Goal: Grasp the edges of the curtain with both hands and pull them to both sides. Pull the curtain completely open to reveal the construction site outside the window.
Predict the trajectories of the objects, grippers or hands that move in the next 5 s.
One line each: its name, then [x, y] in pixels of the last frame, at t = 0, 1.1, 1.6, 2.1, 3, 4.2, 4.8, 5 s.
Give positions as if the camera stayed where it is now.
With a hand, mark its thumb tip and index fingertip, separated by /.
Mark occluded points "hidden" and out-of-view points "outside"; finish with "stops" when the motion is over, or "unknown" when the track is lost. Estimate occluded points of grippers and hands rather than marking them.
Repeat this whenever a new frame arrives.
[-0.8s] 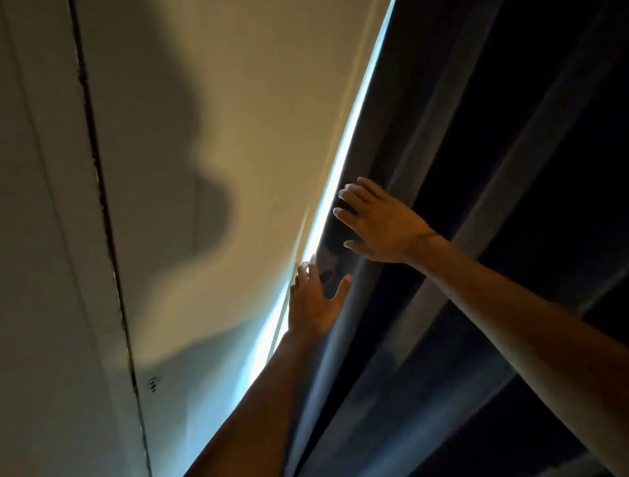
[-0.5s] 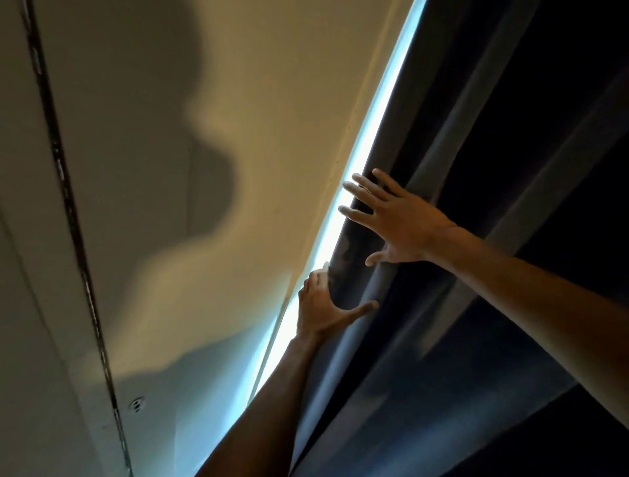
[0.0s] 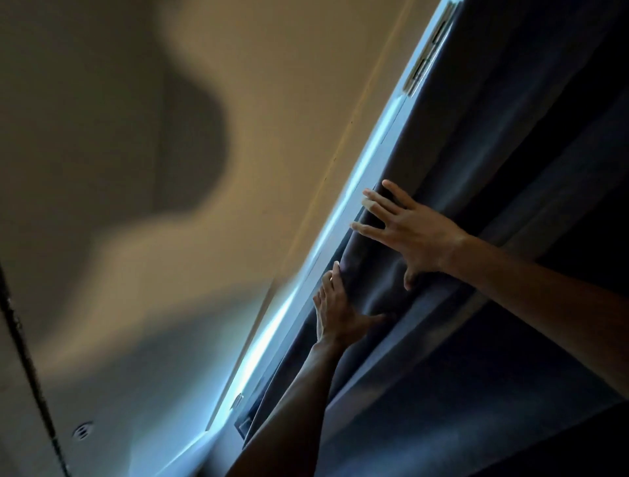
dark gray curtain: [472, 275] [463, 272] [435, 279] [474, 279] outside hidden hidden hidden
left hand: [392, 312]/[337, 264] [361, 294]/[352, 288] [345, 289]/[347, 297] [354, 295]/[354, 306] [482, 411]/[446, 384] outside unknown
right hand: [404, 289]/[351, 217] [386, 265]/[389, 236] [354, 259]/[380, 235] [370, 260]/[392, 237] [543, 389]/[588, 360] unknown

